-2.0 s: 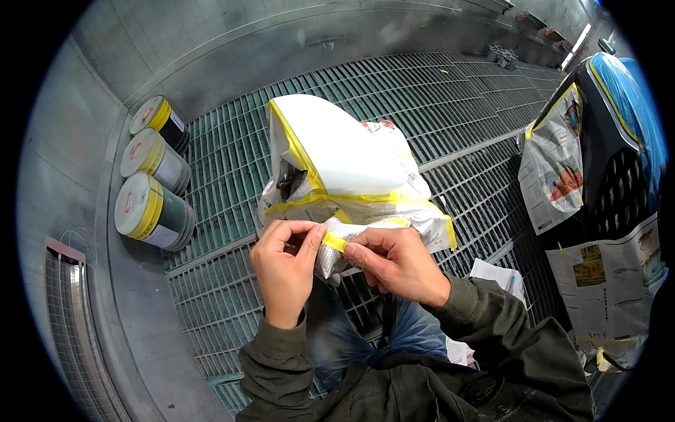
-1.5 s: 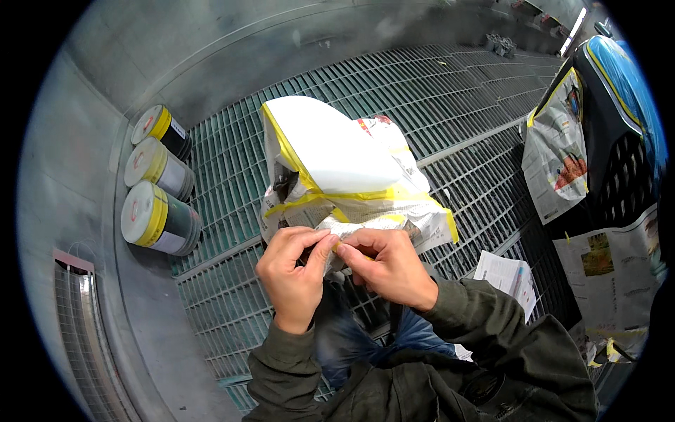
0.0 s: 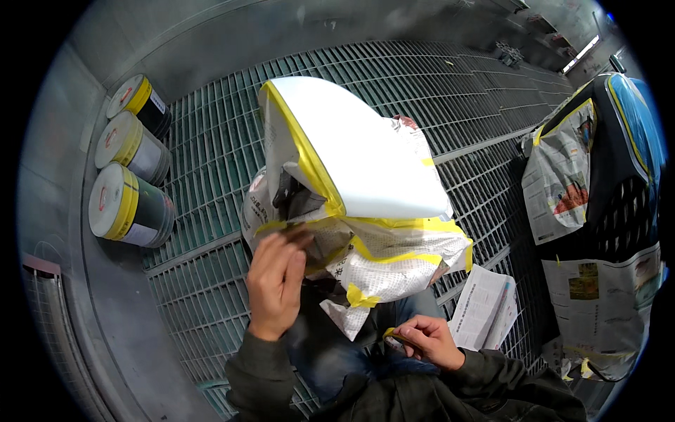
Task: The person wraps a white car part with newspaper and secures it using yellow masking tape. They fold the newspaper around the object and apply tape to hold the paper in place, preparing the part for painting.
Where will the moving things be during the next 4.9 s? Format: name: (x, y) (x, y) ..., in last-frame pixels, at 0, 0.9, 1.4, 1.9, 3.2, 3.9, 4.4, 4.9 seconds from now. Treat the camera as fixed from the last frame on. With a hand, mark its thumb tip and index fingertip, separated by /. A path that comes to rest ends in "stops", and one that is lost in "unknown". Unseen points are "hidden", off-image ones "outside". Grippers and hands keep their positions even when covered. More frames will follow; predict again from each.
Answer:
yellow masking tape roll: (395, 341) (397, 340) (395, 346) (397, 347) (397, 346) (415, 331) (408, 335) (422, 331)
taped newspaper wrapping on white car part: (369, 258) (376, 260) (380, 258) (366, 254) (367, 242) (398, 251) (395, 258) (382, 256)
left hand: (303, 255)/(305, 242) (321, 208)/(292, 175) (321, 206)/(301, 177) (256, 233)/(249, 220) (286, 263)/(279, 249) (359, 244)/(369, 252) (375, 234)/(356, 250) (288, 236)/(289, 223)
right hand: (403, 329)/(392, 334) (399, 333)/(389, 338) (396, 335)/(387, 339) (404, 334)/(395, 338) (404, 338)/(395, 338) (419, 332)/(409, 325) (414, 335)/(403, 329) (428, 330)/(417, 323)

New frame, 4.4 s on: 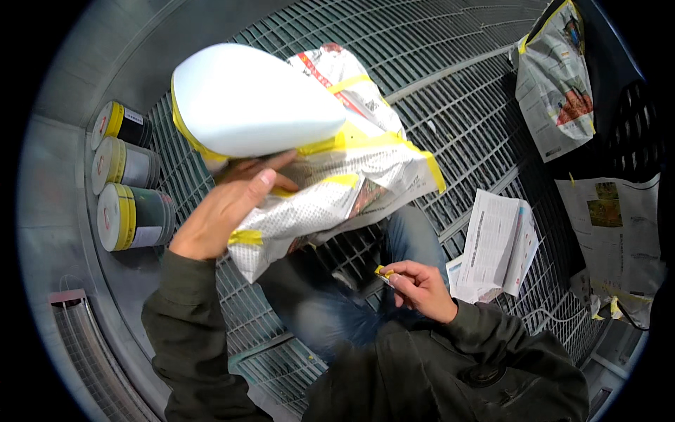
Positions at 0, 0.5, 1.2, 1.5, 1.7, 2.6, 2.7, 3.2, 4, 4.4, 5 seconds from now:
yellow masking tape roll: (386, 277) (402, 271) (396, 292) (387, 286) (392, 278) (439, 198) (433, 201) (443, 178) (426, 198) (425, 204) (426, 213)
short strip of yellow tape: hidden hidden hidden (362, 318) (354, 318) (267, 165) (264, 162) (242, 191) (252, 174) (268, 168) (265, 159)
left hand: (268, 168)/(286, 190) (217, 194)/(220, 182) (369, 325)/(351, 302) (351, 330)/(344, 330) (338, 335)/(335, 338) (259, 171)/(252, 168) (257, 168)/(250, 166) (237, 188)/(228, 194) (245, 177)/(238, 177) (261, 173)/(253, 171) (260, 164)/(250, 166)
right hand: (392, 277)/(380, 271) (407, 269)/(395, 262) (405, 332)/(373, 277) (386, 323)/(358, 292) (382, 315)/(368, 303) (460, 179)/(441, 181) (454, 183)/(436, 184) (461, 179)/(446, 173) (442, 196)/(430, 194) (440, 202)/(428, 200) (442, 210)/(429, 207)

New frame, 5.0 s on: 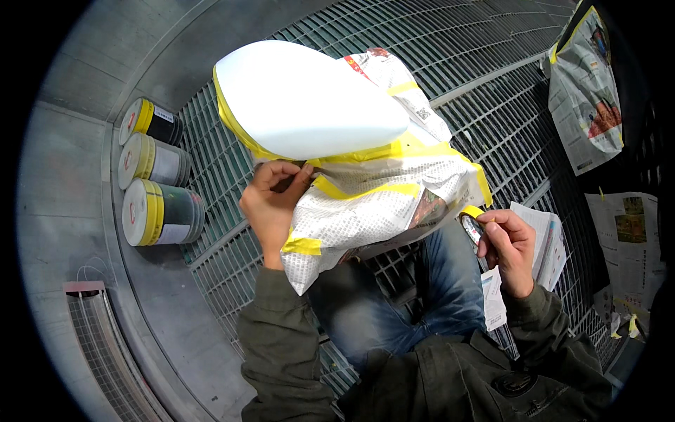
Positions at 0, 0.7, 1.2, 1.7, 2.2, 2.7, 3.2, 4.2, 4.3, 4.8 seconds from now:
yellow masking tape roll: (474, 226) (473, 233) (481, 237) (483, 243) (478, 244) (495, 228) (496, 243) hidden hidden hidden
taped newspaper wrapping on white car part: (374, 195) (374, 195) (374, 195) (374, 195) (374, 195) (374, 195) (374, 195) (357, 177) (364, 169) (363, 161)
short strip of yellow tape: (313, 164) (308, 160) (304, 157) (290, 162) hidden hidden hidden hidden hidden hidden
left hand: (307, 168)/(297, 170) (307, 162)/(294, 163) (310, 159)/(286, 166) (293, 165)/(275, 177) (309, 165)/(285, 178) (268, 177)/(254, 187) (465, 296)/(450, 279) (447, 219)/(436, 179) (449, 213)/(432, 171) (443, 205)/(418, 162)
right hand: (489, 224)/(476, 220) (490, 230)/(479, 227) (497, 232)/(485, 230) (498, 239)/(486, 236) (490, 242)/(479, 237) (496, 232)/(484, 215) (496, 294)/(474, 216) (396, 148)/(408, 131) (399, 144)/(409, 128) (400, 140)/(407, 126)

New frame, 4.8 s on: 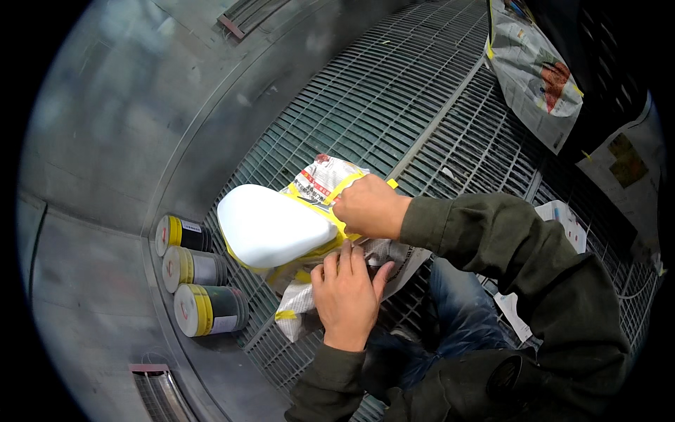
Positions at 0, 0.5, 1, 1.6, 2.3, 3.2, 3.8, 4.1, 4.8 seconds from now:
yellow masking tape roll: hidden hidden (373, 160) (440, 223) (430, 197) (411, 214) (424, 254) (423, 254) (439, 259)
taped newspaper wrapping on white car part: (332, 248) (332, 247) (344, 237) (356, 230) (358, 220) (361, 214) (388, 223) (388, 223) (384, 233)
left hand: (387, 265)/(357, 242) (385, 265)/(355, 240) (390, 263)/(356, 236) (387, 251)/(376, 228) (389, 231)/(383, 228) (394, 235)/(391, 223) (400, 274)/(394, 256) (410, 247)/(403, 244) (383, 214)/(371, 210)
right hand: (350, 225)/(353, 213) (351, 226)/(355, 215) (371, 153)/(371, 158) (428, 231)/(426, 203) (402, 221)/(402, 219) (385, 226)/(386, 225) (437, 264)/(427, 226) (435, 256)/(419, 236) (396, 228)/(393, 237)

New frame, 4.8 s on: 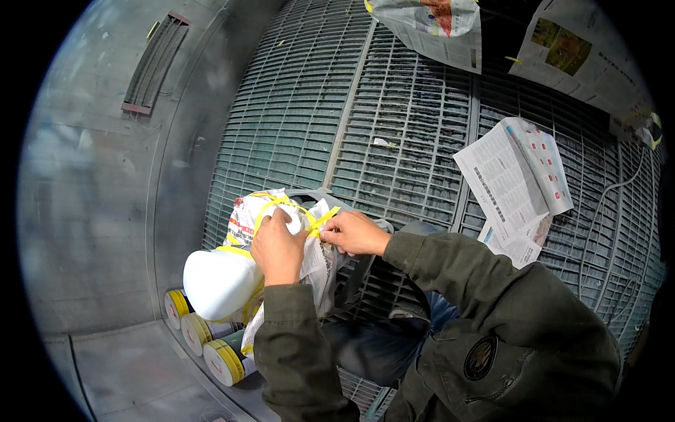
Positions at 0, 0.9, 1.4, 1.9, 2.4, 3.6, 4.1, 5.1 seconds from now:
yellow masking tape roll: (377, 245) (408, 235) (434, 223) (434, 227) (438, 231) (314, 337) (297, 343) (307, 334)
taped newspaper wrapping on white car part: (306, 248) (281, 271) (284, 299) (265, 340) (267, 333) (257, 324) (261, 322) (251, 344)
left hand: (303, 228)/(292, 230) (324, 226)/(321, 224) (348, 243)/(336, 234) (278, 329)/(265, 337) (276, 327)/(275, 320) (286, 324)/(268, 320) (279, 323)/(267, 320) (267, 356)/(269, 356)
right hand: (321, 235)/(326, 243) (401, 210)/(396, 216) (422, 200)/(420, 206) (419, 209)/(417, 214) (421, 213)/(420, 219) (307, 333)/(306, 328) (302, 352)/(279, 322) (313, 343)/(302, 325)

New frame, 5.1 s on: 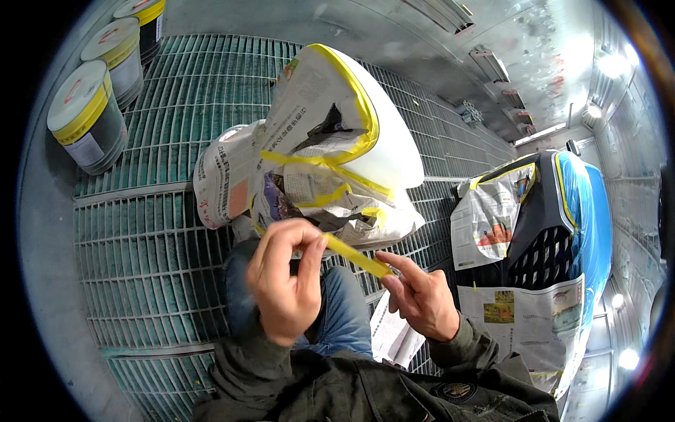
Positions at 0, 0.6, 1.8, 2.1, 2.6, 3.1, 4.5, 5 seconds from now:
yellow masking tape roll: (382, 271) hidden (385, 308) (390, 312) (385, 322) (373, 323) hidden hidden
taped newspaper wrapping on white car part: (329, 203) (328, 193) (354, 212) (358, 221) (369, 228) (393, 217) (386, 207) (431, 185)
loose folded newspaper sheets: (395, 335) (395, 335) (395, 335) (395, 335) (395, 335) (395, 335) (384, 333) (416, 335)
left hand: (321, 238)/(317, 239) (356, 217)/(362, 197) (382, 233)/(376, 193) (387, 219)/(381, 186) (366, 199)/(362, 183) (364, 190)/(352, 189) (325, 172)/(308, 174) (424, 348)/(444, 321)
right hand: (381, 284)/(379, 259) (377, 243)/(378, 244) (403, 280)/(390, 284) (406, 285)/(394, 290) (398, 297)/(386, 300) (382, 302)/(371, 301) (338, 346)/(334, 357) (407, 375)/(406, 379)

